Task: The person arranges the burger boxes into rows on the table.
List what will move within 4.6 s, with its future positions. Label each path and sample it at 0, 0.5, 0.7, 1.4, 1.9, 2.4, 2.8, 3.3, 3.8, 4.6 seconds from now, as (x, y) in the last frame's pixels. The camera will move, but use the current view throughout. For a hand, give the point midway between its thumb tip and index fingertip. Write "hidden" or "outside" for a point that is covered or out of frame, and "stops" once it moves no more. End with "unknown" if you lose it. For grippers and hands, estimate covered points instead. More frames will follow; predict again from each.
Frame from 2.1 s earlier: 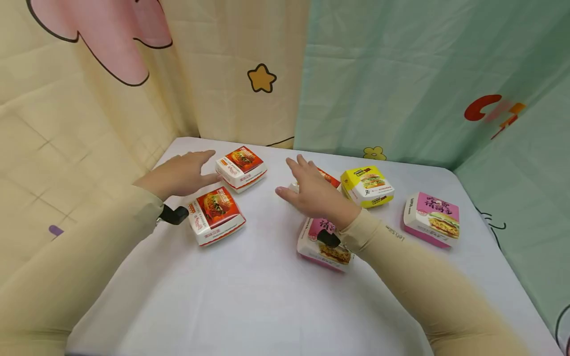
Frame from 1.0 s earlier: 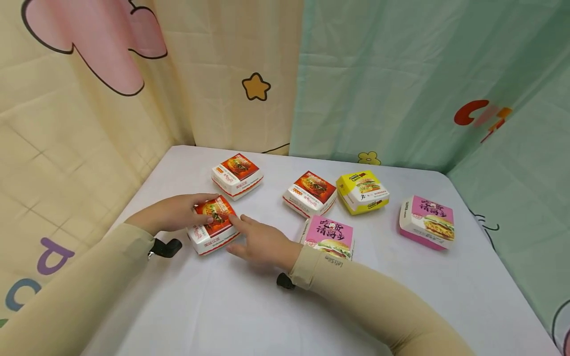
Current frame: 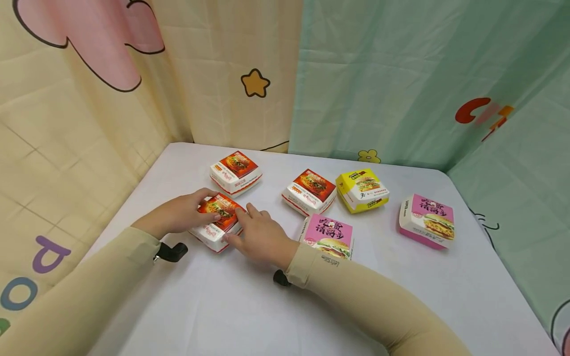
right hand: (228, 224) (232, 218) (232, 217) (233, 215) (233, 213) (233, 214) (232, 213) (233, 213) (234, 213) (237, 210)

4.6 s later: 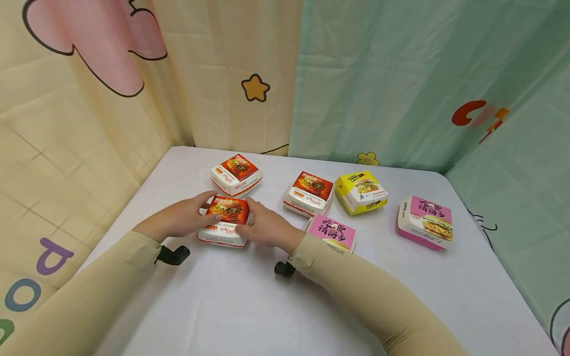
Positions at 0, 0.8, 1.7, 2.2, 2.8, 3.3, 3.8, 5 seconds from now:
left hand: (217, 205) (207, 184) (208, 169) (214, 163) (216, 162) (218, 167) (223, 173) (224, 177)
right hand: (238, 212) (246, 193) (250, 178) (245, 174) (243, 171) (243, 173) (241, 175) (246, 181)

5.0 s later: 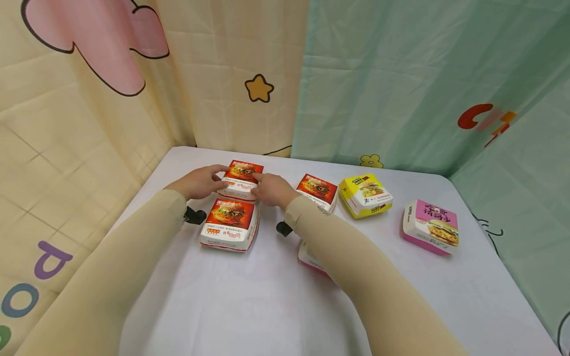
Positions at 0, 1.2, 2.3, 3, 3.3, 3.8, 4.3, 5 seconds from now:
left hand: (226, 178) (227, 180) (227, 181) (228, 180) (228, 178) (224, 157) (249, 143) (283, 160)
right hand: (249, 183) (251, 184) (252, 184) (252, 182) (252, 181) (265, 165) (294, 158) (314, 175)

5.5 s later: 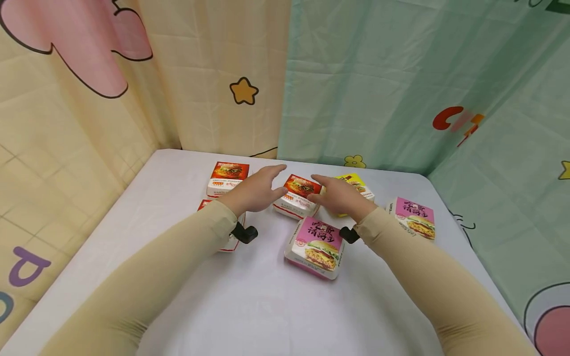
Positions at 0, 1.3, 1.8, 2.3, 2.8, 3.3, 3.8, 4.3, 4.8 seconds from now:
red and white burger box: (298, 196) (301, 195) (298, 194) (292, 191) (287, 189) (283, 186) stops
left hand: (285, 178) (286, 192) (283, 191) (276, 189) (270, 186) (267, 184) stops
right hand: (307, 187) (309, 197) (306, 195) (300, 191) (295, 188) (291, 186) (290, 185) unknown

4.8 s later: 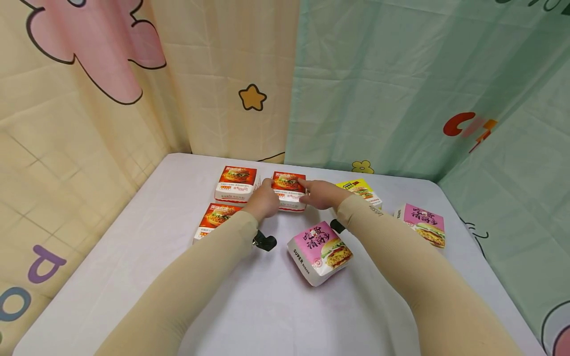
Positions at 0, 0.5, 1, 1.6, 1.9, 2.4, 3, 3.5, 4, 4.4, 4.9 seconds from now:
pink and white burger box: (319, 252) (319, 252) (319, 252) (319, 252) (319, 252) (319, 252) (322, 252) (318, 252) (311, 252) (303, 251) (297, 248)
left hand: (271, 189) (272, 190) (271, 189) (271, 186) (275, 180) (298, 220) (306, 250) (303, 250) (297, 248) (287, 245) (283, 242)

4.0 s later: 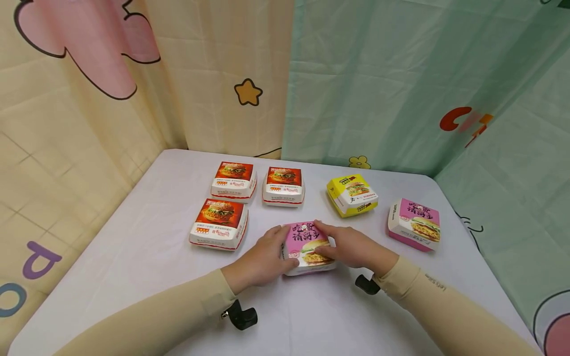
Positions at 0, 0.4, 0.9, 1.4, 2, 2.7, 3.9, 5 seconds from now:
pink and white burger box: (307, 247) (299, 247) (294, 244) (290, 240) (286, 236) stops
left hand: (293, 243) (284, 240) (279, 238) (276, 233) (271, 228) unknown
right hand: (312, 239) (307, 241) (302, 238) (297, 238) (293, 235) (292, 233) stops

